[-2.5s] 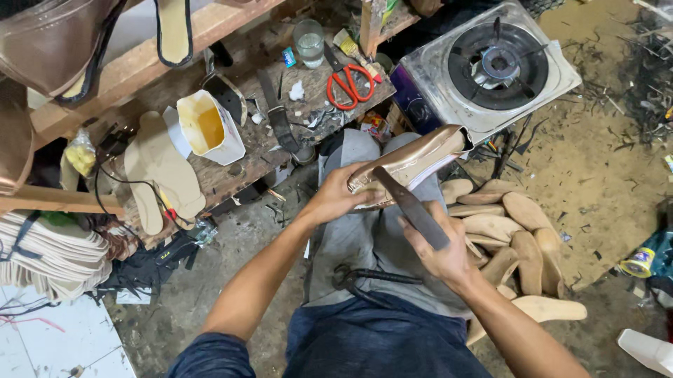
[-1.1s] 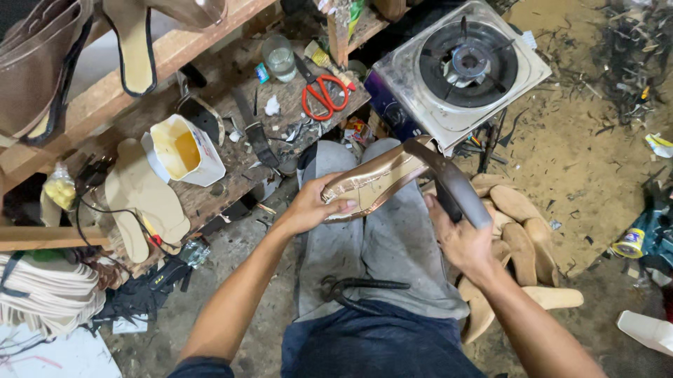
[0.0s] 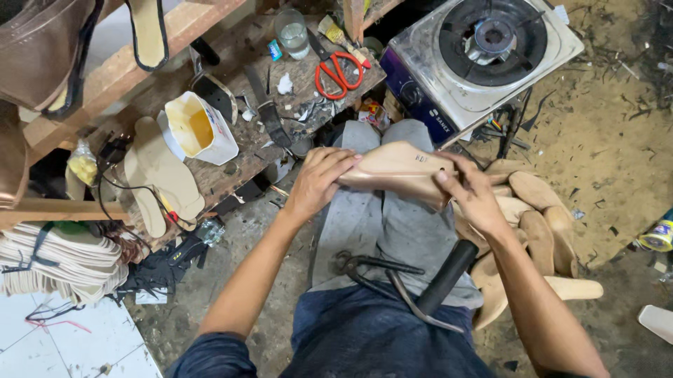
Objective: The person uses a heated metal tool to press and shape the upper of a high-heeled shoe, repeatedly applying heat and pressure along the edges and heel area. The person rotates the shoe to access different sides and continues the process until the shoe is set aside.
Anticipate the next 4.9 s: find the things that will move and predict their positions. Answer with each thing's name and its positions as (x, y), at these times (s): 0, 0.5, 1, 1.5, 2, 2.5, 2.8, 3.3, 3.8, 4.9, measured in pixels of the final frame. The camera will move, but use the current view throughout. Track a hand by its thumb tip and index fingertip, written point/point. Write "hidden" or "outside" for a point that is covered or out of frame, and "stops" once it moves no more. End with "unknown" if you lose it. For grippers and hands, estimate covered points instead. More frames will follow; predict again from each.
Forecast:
bronze shoe on a wooden last: (397, 171) (373, 194) (506, 115) (549, 18) (548, 16) (546, 18) (477, 114) (385, 186) (368, 179) (386, 143)
left hand: (334, 177)/(353, 152) (351, 177)/(389, 193) (374, 203)/(386, 190) (364, 203)/(376, 189) (361, 204)/(373, 189) (360, 203)/(372, 189) (369, 187)/(378, 174) (397, 189)/(361, 120) (378, 191)/(352, 136) (399, 176)/(377, 121)
right hand: (439, 179)/(442, 163) (392, 259)/(414, 195) (533, 126)/(488, 118) (529, 65)/(584, 1) (511, 48)/(567, 14) (519, 45)/(575, 20) (506, 103)/(464, 112) (419, 188)/(419, 132) (373, 198)/(382, 151) (443, 186)/(461, 166)

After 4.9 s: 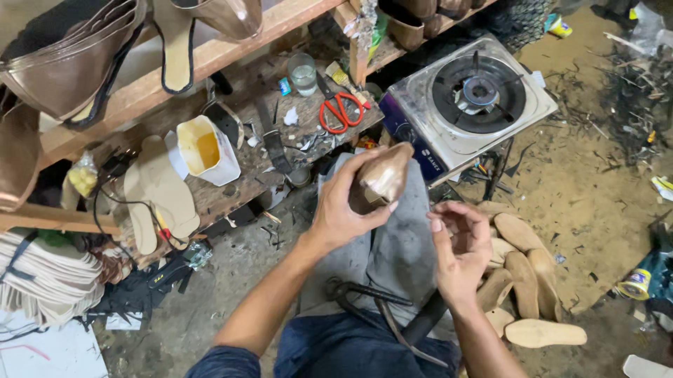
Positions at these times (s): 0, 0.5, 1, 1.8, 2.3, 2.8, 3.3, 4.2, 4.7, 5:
bronze shoe on a wooden last: (383, 178) (363, 216) (356, 225) (404, 215) (375, 170) (355, 195) (362, 225) (365, 245) (358, 219) (367, 189)
left hand: (393, 209)/(375, 158) (399, 230)/(415, 201) (399, 233)/(407, 201) (409, 234)/(416, 192) (371, 190)/(371, 140) (358, 210)/(331, 155) (367, 238)/(345, 180) (366, 257)/(349, 207) (369, 234)/(338, 185) (387, 205)/(349, 160)
right hand: (433, 222)/(449, 204) (439, 202)/(430, 191) (417, 190)/(398, 191) (438, 206)/(424, 193) (378, 196)/(391, 153) (362, 214)/(367, 180) (379, 240)/(380, 215) (376, 265)/(385, 246) (376, 237)/(379, 210) (381, 225)/(400, 192)

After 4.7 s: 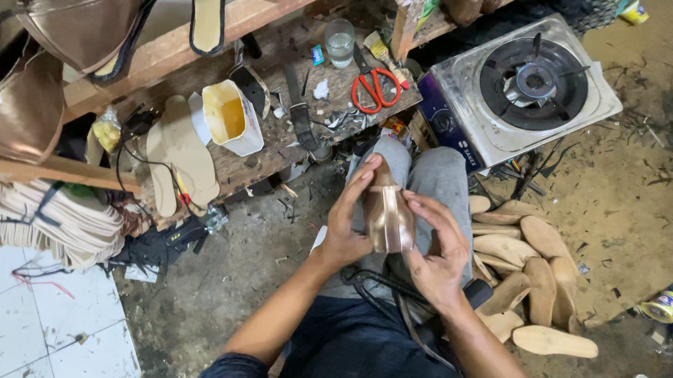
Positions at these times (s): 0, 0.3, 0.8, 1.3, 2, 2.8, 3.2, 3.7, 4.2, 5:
bronze shoe on a wooden last: (388, 210) (401, 179) (428, 172) (411, 198) (424, 218) (412, 203) (396, 199) (387, 205) (388, 207) (395, 196)
black metal lasting pincers: (371, 283) (371, 283) (371, 283) (370, 287) (475, 219) (394, 305) (389, 312) stops
left hand: (397, 226)/(373, 173) (419, 197)/(386, 146) (420, 199)/(433, 136) (436, 212)/(439, 160) (445, 193)/(464, 169) (421, 221)/(457, 157) (414, 222)/(438, 185) (409, 231)/(439, 203) (410, 230)/(424, 200) (434, 198)/(430, 152)
right hand: (404, 231)/(412, 204) (411, 219)/(439, 188) (420, 312)/(425, 289) (361, 297)/(370, 284) (482, 256)/(483, 231) (400, 334)/(399, 308) (481, 200)/(469, 182) (452, 201)/(427, 184) (448, 205)/(428, 184) (457, 196)/(459, 178)

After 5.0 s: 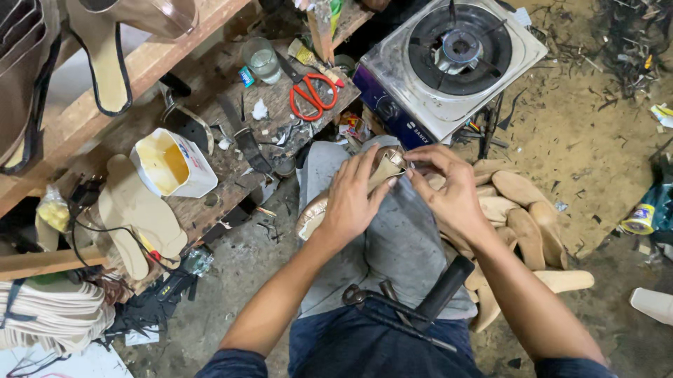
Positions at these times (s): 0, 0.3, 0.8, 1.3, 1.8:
bronze shoe on a wooden last: (352, 193) (355, 199) (385, 192) (369, 188) (368, 221)
black metal lasting pincers: (377, 303) (377, 303) (377, 303) (359, 294) (366, 298)
left hand: (391, 184)/(373, 142) (393, 185)/(390, 156) (395, 207)/(408, 158) (381, 175)/(355, 121) (358, 155)/(373, 165)
right hand: (409, 177)/(406, 160) (410, 183)/(416, 167) (421, 186)/(428, 168) (357, 325)/(353, 299) (367, 321)/(378, 309)

